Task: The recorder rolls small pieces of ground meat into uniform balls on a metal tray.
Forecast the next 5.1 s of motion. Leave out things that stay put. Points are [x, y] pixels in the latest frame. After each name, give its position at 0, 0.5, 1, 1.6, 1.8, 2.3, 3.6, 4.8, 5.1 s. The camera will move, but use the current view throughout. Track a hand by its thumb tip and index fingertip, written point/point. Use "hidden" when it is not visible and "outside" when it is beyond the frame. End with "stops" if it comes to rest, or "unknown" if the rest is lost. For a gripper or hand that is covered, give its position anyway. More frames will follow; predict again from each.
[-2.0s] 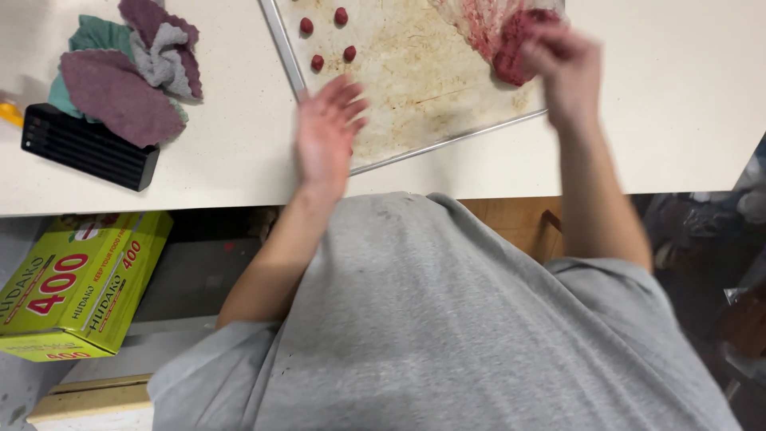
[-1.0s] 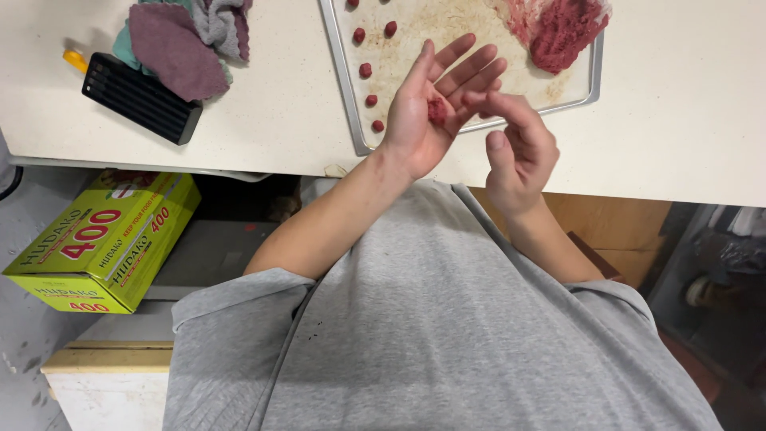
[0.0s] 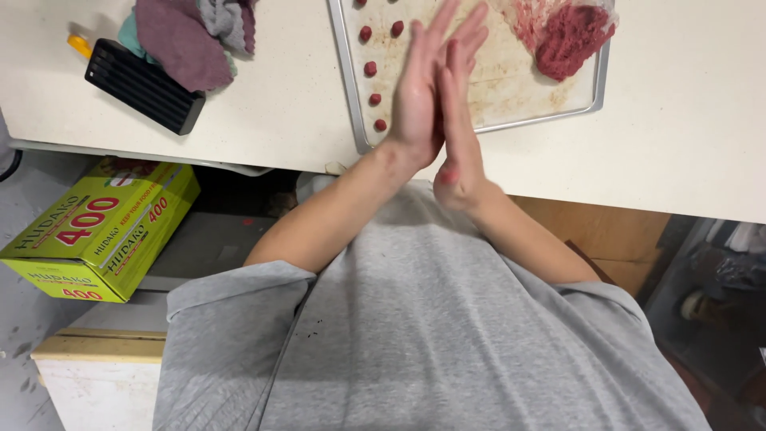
left hand: [413, 29]/outside [444, 47]/[477, 6] [439, 45]/[481, 25] [369, 22]/[421, 3] [373, 32]/[415, 23] [419, 49]/[463, 48] [432, 37]/[469, 28] [415, 32]/[464, 28] [417, 39]/[472, 36]
right hand: [460, 152]/[455, 51] [489, 179]/[475, 56] [460, 136]/[463, 44] [420, 113]/[428, 81] [421, 104]/[436, 81] [426, 106]/[451, 83] [447, 106]/[462, 76] [460, 107]/[477, 70] [452, 109]/[479, 84]

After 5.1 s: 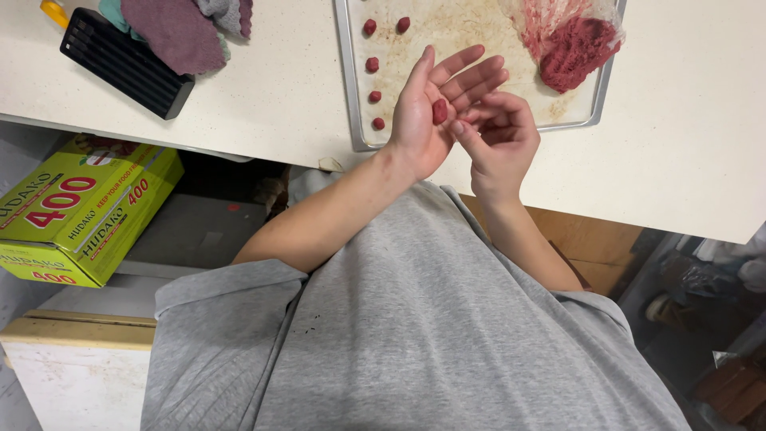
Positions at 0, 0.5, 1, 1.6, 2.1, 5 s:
small red meatball: [439, 111] [438, 110] [436, 105] hidden hidden [394, 57]
left hand: [426, 49]/[481, 50] [411, 47]/[477, 46] [411, 42]/[477, 34] [396, 47]/[448, 25] [372, 31]/[432, 15] [276, 61]/[318, 53]
right hand: [457, 123]/[485, 100] [471, 124]/[482, 99] [483, 123]/[487, 94] [443, 138]/[436, 74] [412, 161]/[415, 96] [541, 54]/[534, 48]

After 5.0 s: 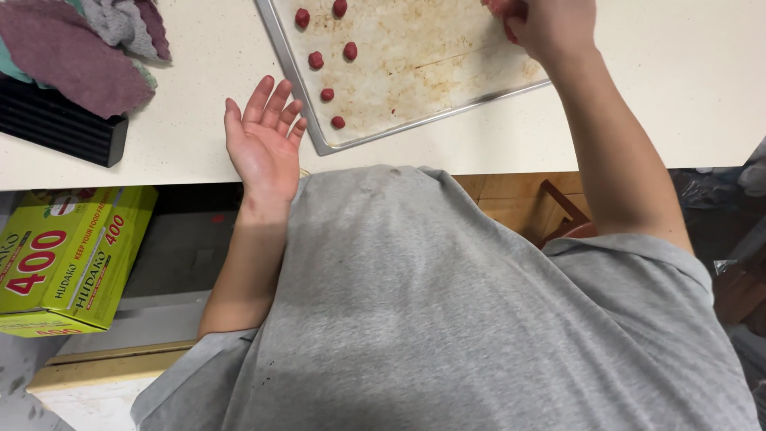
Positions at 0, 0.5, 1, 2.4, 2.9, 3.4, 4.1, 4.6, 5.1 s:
small red meatball: hidden hidden [383, 143] [454, 156] [443, 151] [412, 141] [352, 128] [358, 123] [358, 114]
left hand: [229, 101]/[272, 79] [262, 102]/[304, 80] [352, 79]/[418, 63] [419, 94]/[478, 58] [408, 82]/[471, 49] [376, 65]/[452, 39] [289, 54]/[365, 13] [286, 47]/[366, 1] [282, 50]/[360, 1]
right hand: [518, 21]/[509, 16] outside [379, 151]/[382, 135] [464, 156]/[481, 126] [464, 156]/[470, 124] [421, 148]/[448, 106] [396, 180]/[392, 104] [394, 185]/[386, 118] [366, 222]/[374, 163]

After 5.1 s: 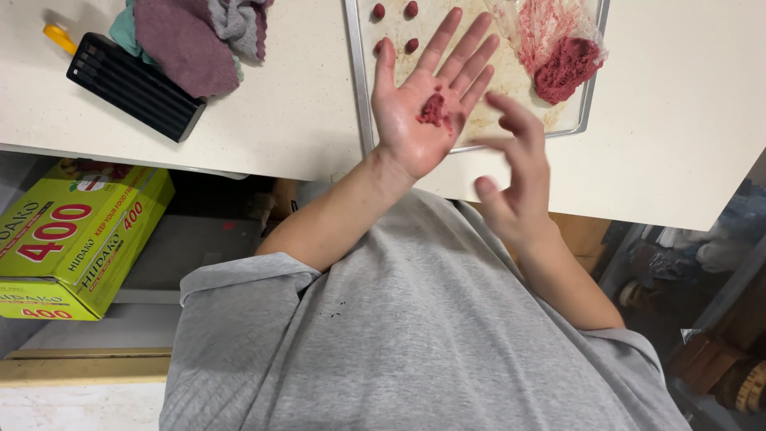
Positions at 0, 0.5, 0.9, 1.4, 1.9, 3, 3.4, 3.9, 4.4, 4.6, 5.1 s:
small red meatball: [432, 110] [446, 120] [458, 128] [474, 139] [459, 133] [472, 127] [475, 125] [465, 120] [464, 135] [445, 134] [457, 138]
left hand: [385, 46]/[456, 20] [404, 52]/[464, 31] [402, 40]/[466, 13] [403, 44]/[474, 26] [420, 43]/[485, 31] [451, 63]/[501, 54] [477, 84]/[506, 58] [437, 62]/[478, 46] [389, 46]/[465, 27] [389, 47]/[466, 26] [391, 43]/[469, 22]
right hand: [456, 183]/[456, 143] [444, 177]/[429, 97] [424, 205]/[415, 113] [455, 147]/[467, 120] [452, 140]/[461, 128] [452, 143]/[481, 102] [451, 135]/[519, 76] [454, 142]/[486, 99] [444, 144]/[459, 127] [436, 146]/[448, 127] [438, 152]/[454, 133]

